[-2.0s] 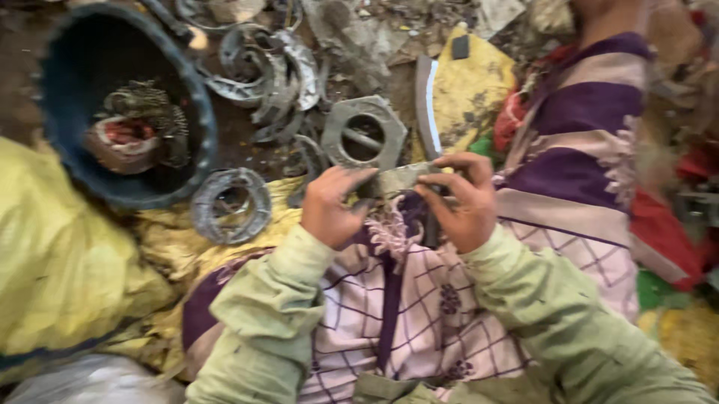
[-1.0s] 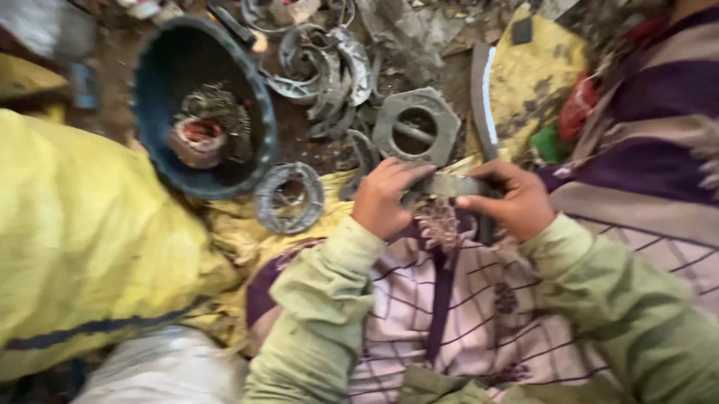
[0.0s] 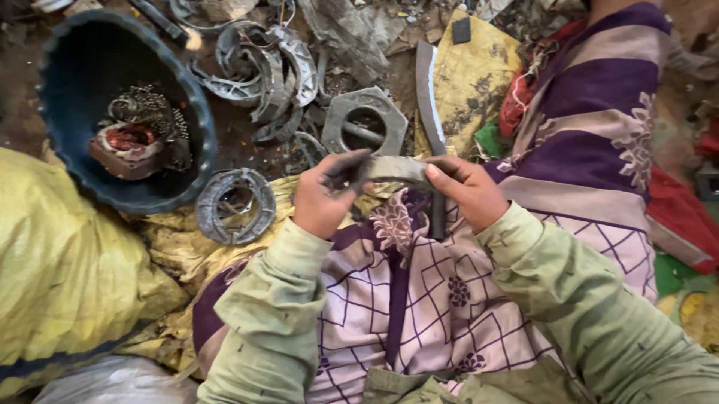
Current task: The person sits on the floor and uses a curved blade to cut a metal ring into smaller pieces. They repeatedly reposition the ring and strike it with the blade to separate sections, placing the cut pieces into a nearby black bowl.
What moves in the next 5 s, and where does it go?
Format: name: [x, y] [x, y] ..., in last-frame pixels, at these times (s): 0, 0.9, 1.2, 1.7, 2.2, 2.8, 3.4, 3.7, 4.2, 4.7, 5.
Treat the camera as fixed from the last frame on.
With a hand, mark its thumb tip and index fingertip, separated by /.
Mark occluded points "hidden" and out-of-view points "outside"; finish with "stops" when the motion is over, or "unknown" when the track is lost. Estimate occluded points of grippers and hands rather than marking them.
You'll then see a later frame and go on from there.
curved grey metal brake shoe: [393, 169] [393, 170] [388, 172] [347, 157] [350, 165] [343, 158] [351, 166] [349, 169] [358, 170] stops
curved blade with dark handle: [434, 132] [434, 132] [434, 132] [436, 133] [446, 129] [369, 119] [349, 148] [347, 159] [402, 106] [435, 109] [352, 160]
left hand: [369, 185]/[366, 152] [393, 199]/[381, 172] [375, 190]/[381, 180] [323, 163]/[333, 155] [358, 178]/[338, 164] [346, 177]/[335, 178] [358, 183]/[339, 161] [354, 183]/[335, 164] [350, 185]/[343, 180] stops
right hand: [430, 172]/[419, 166] [411, 192]/[401, 182] [423, 176]/[415, 168] [431, 191]/[445, 162] [448, 166]/[448, 158] [424, 202]/[431, 171] [411, 219]/[409, 184] [412, 222]/[412, 194] [444, 213]/[445, 171] [455, 203]/[451, 168] [415, 223]/[412, 194]

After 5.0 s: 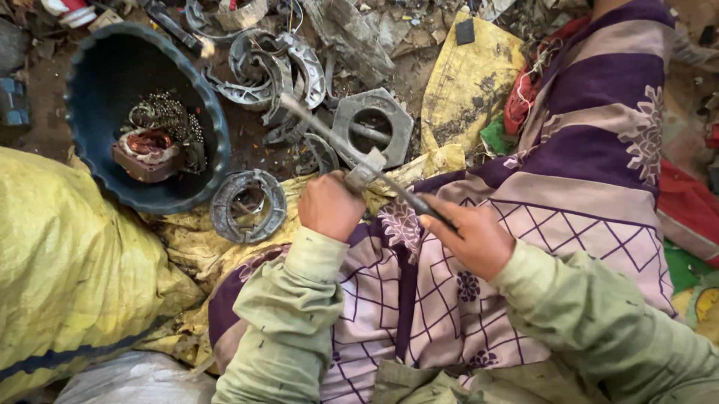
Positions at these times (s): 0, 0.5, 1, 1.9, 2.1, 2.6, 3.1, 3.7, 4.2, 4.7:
curved blade with dark handle: [359, 159] [360, 149] [386, 109] [343, 131] [362, 161] [360, 163] [352, 165] [382, 112] [382, 103] [340, 144]
left hand: [356, 188]/[349, 186] [357, 194]/[347, 190] [357, 194]/[347, 190] [362, 198]/[350, 197] [356, 199]/[346, 198] [352, 199]/[344, 199] [356, 199]/[344, 200] [359, 200]/[348, 199] stops
right hand: [423, 222]/[420, 194] [431, 223]/[429, 192] [451, 217]/[449, 185] [445, 236]/[439, 204] [420, 212]/[420, 188] [417, 214]/[419, 198] [411, 216]/[413, 196] [447, 216]/[447, 189] [461, 226]/[459, 194] [442, 232]/[439, 201]

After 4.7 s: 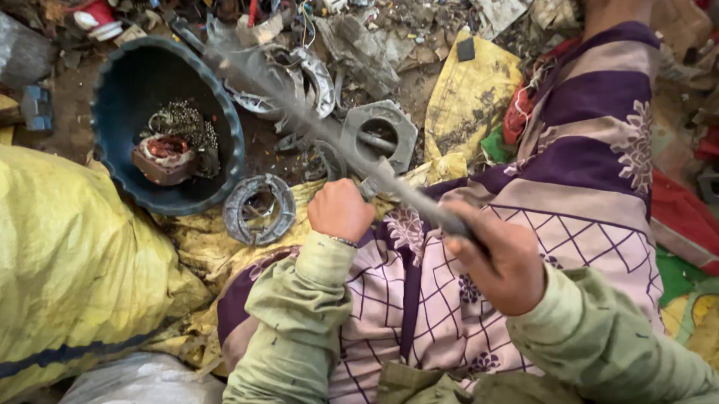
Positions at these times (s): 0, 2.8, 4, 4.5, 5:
curved blade with dark handle: [348, 151] hidden hidden hidden [433, 124]
left hand: [362, 203]/[352, 203] outside outside outside outside

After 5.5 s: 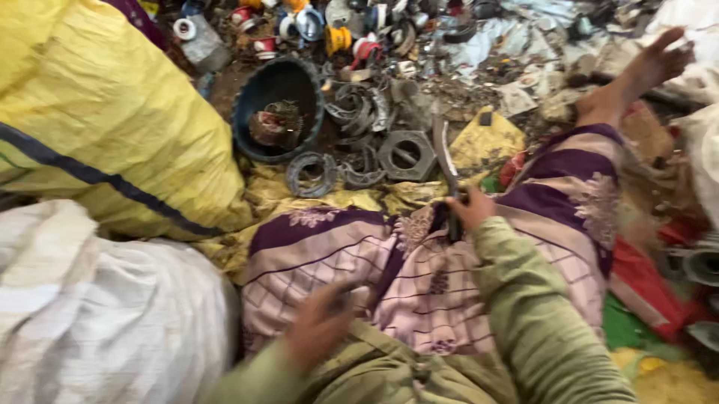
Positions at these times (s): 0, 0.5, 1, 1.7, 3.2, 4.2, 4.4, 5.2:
curved grey metal brake shoe: [343, 299] [429, 176] [408, 179] [458, 110] [412, 202] [384, 230] [385, 231] [364, 215]
left hand: [357, 312]/[365, 289] [436, 183]/[450, 161] [419, 171]/[423, 179] [390, 138]/[397, 138] [399, 237]/[403, 221] [386, 237]/[383, 219] [389, 240]/[384, 222] [339, 209]/[342, 205]
right hand: [439, 193]/[458, 184] [453, 217]/[467, 209] unknown

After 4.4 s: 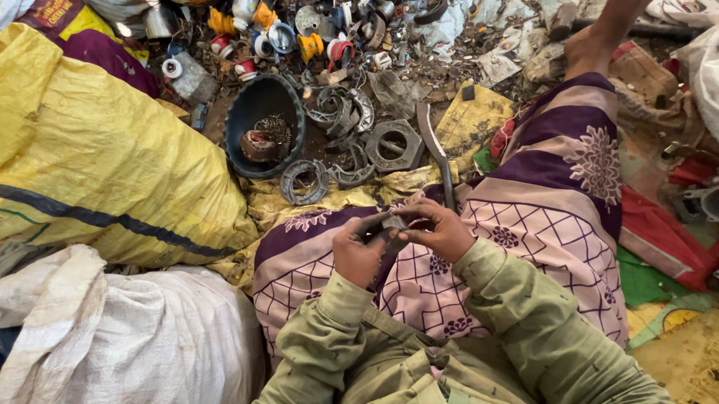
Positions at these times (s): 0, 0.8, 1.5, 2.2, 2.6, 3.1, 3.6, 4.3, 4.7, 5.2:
curved grey metal brake shoe: [389, 223] [366, 211] [373, 215] [407, 222] [404, 233] [405, 242] [408, 250] [391, 235] [393, 234] [372, 222]
left hand: [393, 231]/[385, 215] [341, 210]/[344, 205] [343, 213]/[346, 210] [394, 235]/[403, 246] [377, 224]/[385, 222] [381, 228]/[386, 227] [388, 235]/[391, 232] [387, 236]/[386, 225] [386, 234]/[386, 224] [336, 220]/[345, 220]
right hand: [401, 236]/[395, 213] [415, 217]/[403, 204] [409, 233]/[399, 224] [410, 233]/[406, 216] [412, 240]/[409, 235] [415, 226]/[403, 228] [407, 236]/[402, 235] [400, 249]/[395, 223] [403, 247]/[400, 224] [402, 250]/[392, 235]

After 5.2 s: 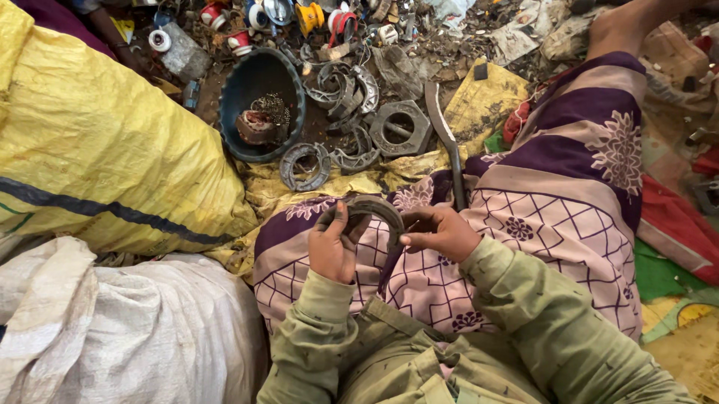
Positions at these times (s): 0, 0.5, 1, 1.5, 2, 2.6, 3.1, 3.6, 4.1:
curved grey metal brake shoe: [375, 209] [380, 209] [417, 210] [417, 210] [410, 207] [418, 203] [426, 201] [421, 209] [388, 205]
left hand: [338, 207]/[347, 206] [358, 212]/[362, 202] [380, 230]/[383, 211] [382, 232]/[386, 214] [373, 228]/[374, 206] [380, 228]/[382, 205] [394, 224]/[397, 204] [412, 240]/[404, 208] [390, 224]/[380, 203]
right hand: [406, 237]/[395, 222] [412, 233]/[401, 214] [428, 205]/[426, 177] [429, 208]/[421, 185] [429, 215]/[419, 179] [434, 214]/[426, 178] [445, 206]/[431, 178] [444, 204]/[432, 185] [446, 202]/[432, 199]

